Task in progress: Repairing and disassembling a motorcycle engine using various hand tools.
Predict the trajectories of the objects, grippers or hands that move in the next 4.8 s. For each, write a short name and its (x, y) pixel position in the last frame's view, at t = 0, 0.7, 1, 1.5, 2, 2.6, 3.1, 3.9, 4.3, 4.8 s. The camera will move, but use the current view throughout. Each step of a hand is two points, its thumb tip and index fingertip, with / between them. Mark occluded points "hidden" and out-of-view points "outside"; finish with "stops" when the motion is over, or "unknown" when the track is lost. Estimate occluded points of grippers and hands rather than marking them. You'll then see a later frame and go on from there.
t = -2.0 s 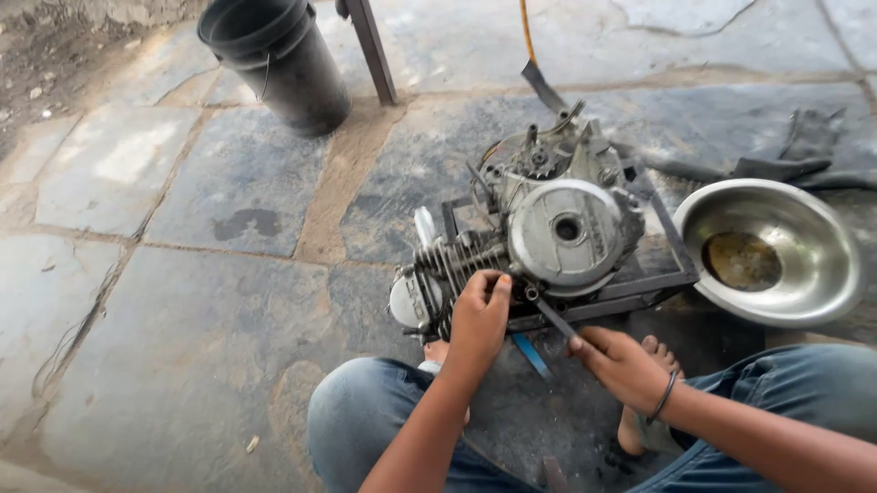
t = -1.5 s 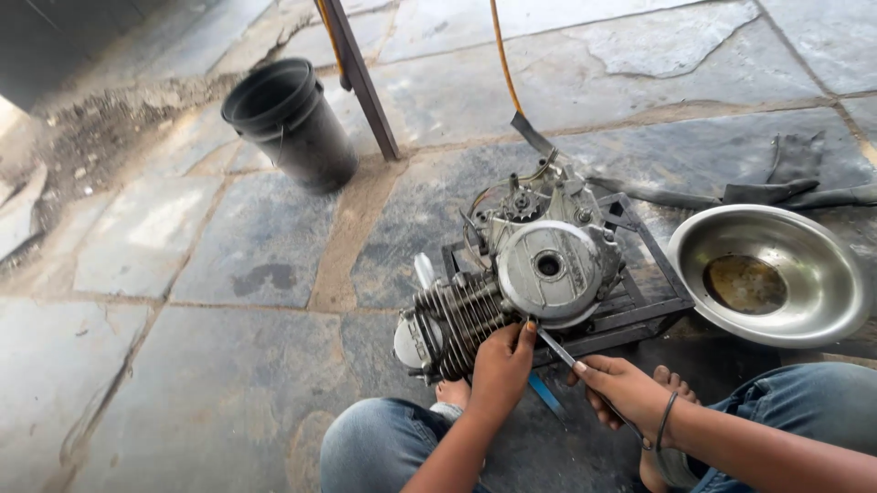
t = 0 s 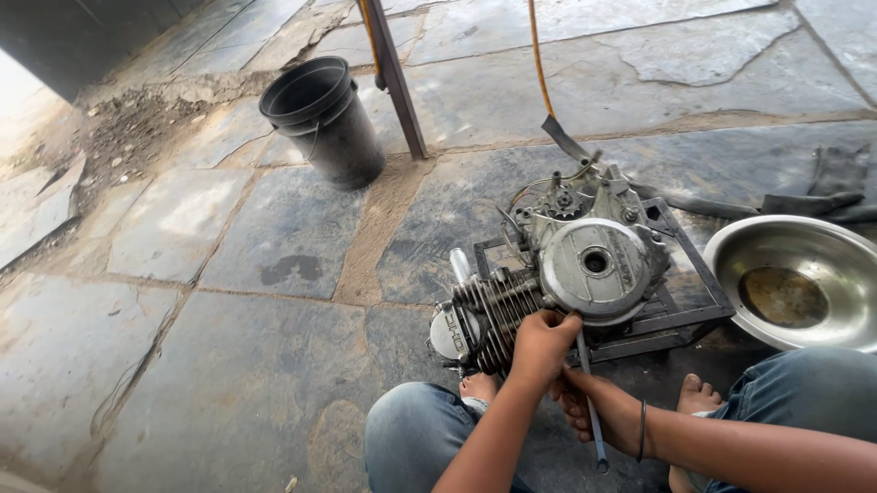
long steel ring spanner: (591, 394) (582, 381) (613, 374) (615, 363) (598, 370) (592, 388) (555, 377) (596, 398) (609, 372) (602, 356)
left hand: (574, 315)/(569, 327) (572, 312)/(563, 327) (573, 312)/(571, 331) (562, 316)/(568, 330) (565, 310)/(568, 324) (567, 311)/(566, 329) (566, 326)/(558, 333) (579, 327)/(584, 339) (569, 322)/(572, 343) (572, 320)/(573, 336)
right hand: (563, 365)/(561, 398) (554, 376)/(562, 395) (606, 363)/(599, 366) (625, 367)/(613, 352) (600, 370)/(586, 370) (590, 365)/(569, 372) (558, 357)/(541, 359) (588, 368)/(571, 375) (600, 359)/(589, 357) (608, 376)/(588, 332)

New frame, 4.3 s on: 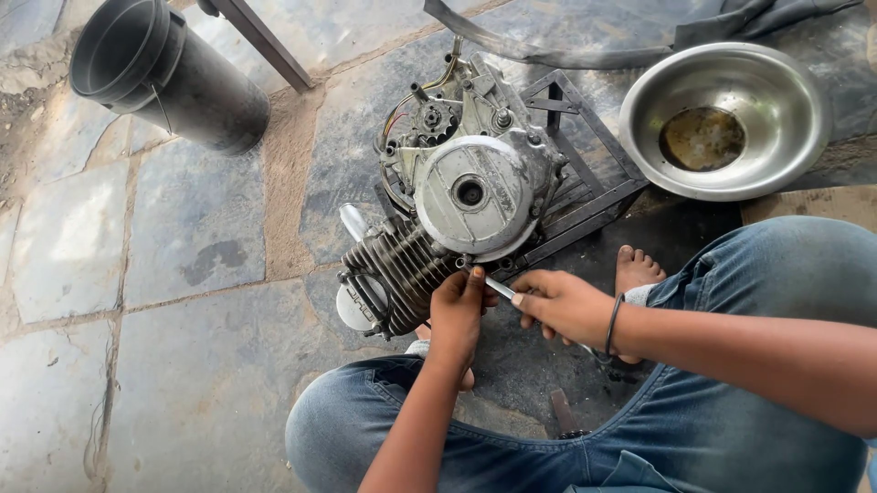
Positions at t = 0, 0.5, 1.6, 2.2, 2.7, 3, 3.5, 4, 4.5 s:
long steel ring spanner: (532, 310) (518, 298) (506, 314) (505, 325) (501, 325) (497, 323) (476, 328) (467, 333) (480, 332)
left hand: (480, 269)/(492, 288) (480, 268)/(490, 281) (477, 266)/(465, 276) (466, 265)/(458, 264) (466, 261)/(460, 267) (468, 261)/(460, 266) (479, 271)/(465, 276) (479, 297)/(459, 292) (475, 296)/(459, 277)
right hand: (517, 302)/(510, 299) (526, 320)/(496, 278) (509, 316)/(501, 313) (482, 332)/(509, 357) (473, 332)/(497, 352) (469, 331)/(486, 353) (453, 338)/(456, 356) (443, 360)/(451, 374) (465, 394)/(470, 399)

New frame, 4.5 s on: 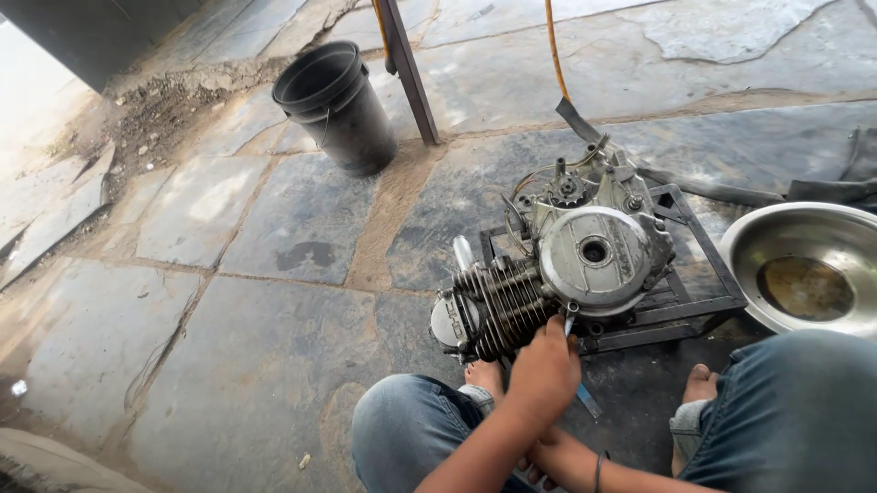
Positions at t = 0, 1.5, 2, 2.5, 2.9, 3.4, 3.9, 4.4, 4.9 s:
long steel ring spanner: (559, 383) (600, 363) (611, 362) (634, 348) (633, 349) (635, 354) (665, 350) (657, 357) (614, 380)
left hand: (575, 344)/(561, 323) (574, 325)/(601, 337) (566, 320)/(565, 315) (563, 324)/(555, 320) (575, 333)/(562, 308) (579, 339)/(572, 313) (580, 345)/(577, 314) (575, 346)/(572, 313) (578, 349)/(572, 308)
right hand: (519, 441)/(519, 450) (610, 384)/(621, 334) (624, 382)/(608, 359) (647, 367)/(632, 342) (650, 375)/(632, 343) (647, 398)/(637, 330) (700, 331)/(708, 323) (669, 382)/(659, 363) (599, 435)/(590, 433)

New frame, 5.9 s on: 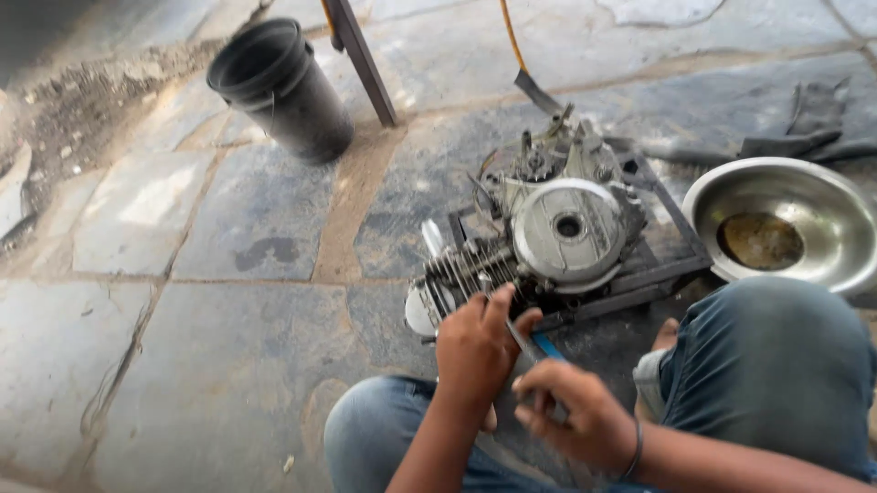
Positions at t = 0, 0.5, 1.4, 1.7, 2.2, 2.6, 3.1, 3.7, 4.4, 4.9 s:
long steel ring spanner: (529, 353) (566, 360) (671, 223) (666, 223) (613, 301) (559, 371) (567, 338) (535, 333) (537, 329) (541, 329)
left hand: (537, 317)/(505, 286) (574, 313)/(542, 274) (565, 290)/(548, 246) (518, 279)/(479, 241) (503, 292)/(487, 259) (487, 271)/(471, 256) (493, 274)/(477, 264) (507, 286)/(486, 275) (513, 286)/(486, 272) (504, 286)/(481, 269)
right hand: (523, 410)/(521, 387) (577, 411)/(564, 409) (704, 260)/(687, 219) (701, 267)/(683, 227) (638, 334)/(620, 301) (559, 389)/(548, 385) (559, 325)/(546, 332) (538, 332)/(531, 358) (528, 363)/(536, 351) (554, 377)/(546, 349)

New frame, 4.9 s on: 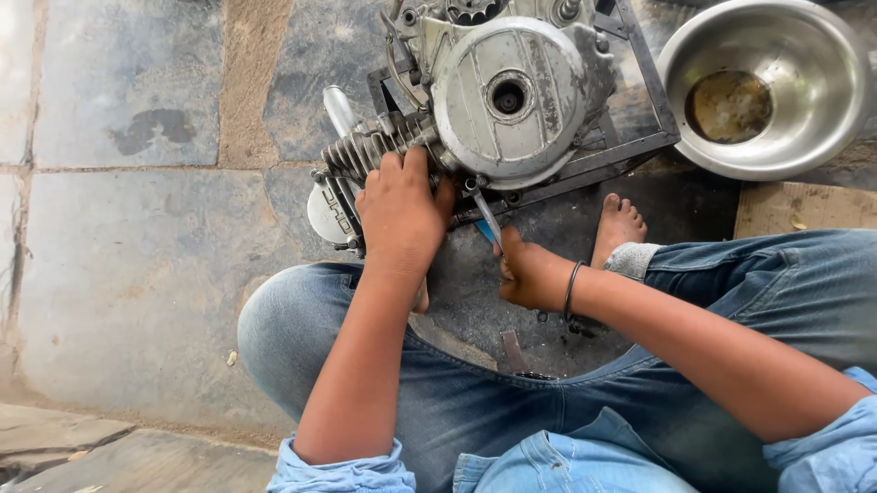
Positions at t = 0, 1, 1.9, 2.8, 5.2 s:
long steel ring spanner: (493, 230) (463, 237) (514, 212) (526, 254) (502, 272)
left hand: (448, 183)/(419, 161) (375, 174)/(333, 155) (388, 174)/(353, 155) (451, 186)/(399, 143) unknown
right hand: (505, 283)/(498, 253) (433, 267)/(449, 245) (511, 245)/(497, 201) (512, 235)/(497, 237) (488, 275)/(483, 291)

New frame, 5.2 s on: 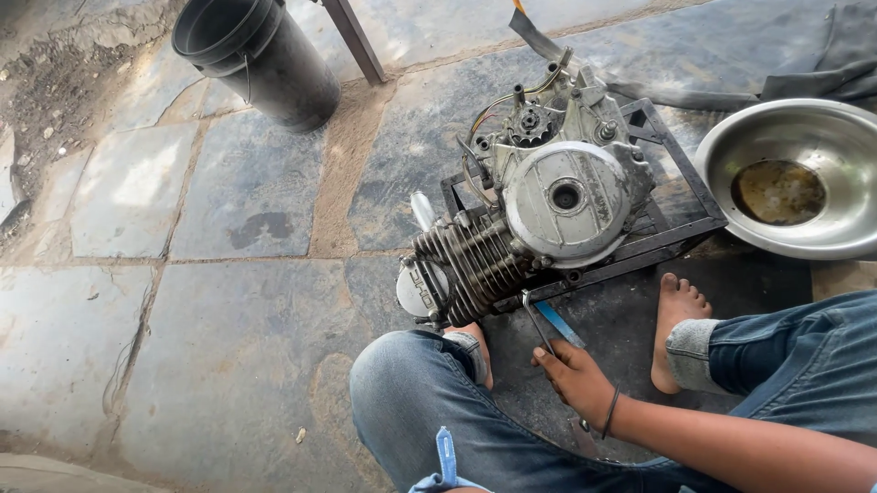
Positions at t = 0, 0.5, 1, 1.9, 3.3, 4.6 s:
long steel ring spanner: (552, 356) (677, 410) (832, 477) outside outside hidden
right hand: (539, 353)/(535, 368) (565, 360)/(559, 357) outside/(869, 381) (808, 482)/(810, 479) (658, 466)/(659, 471) (582, 410)/(586, 409)

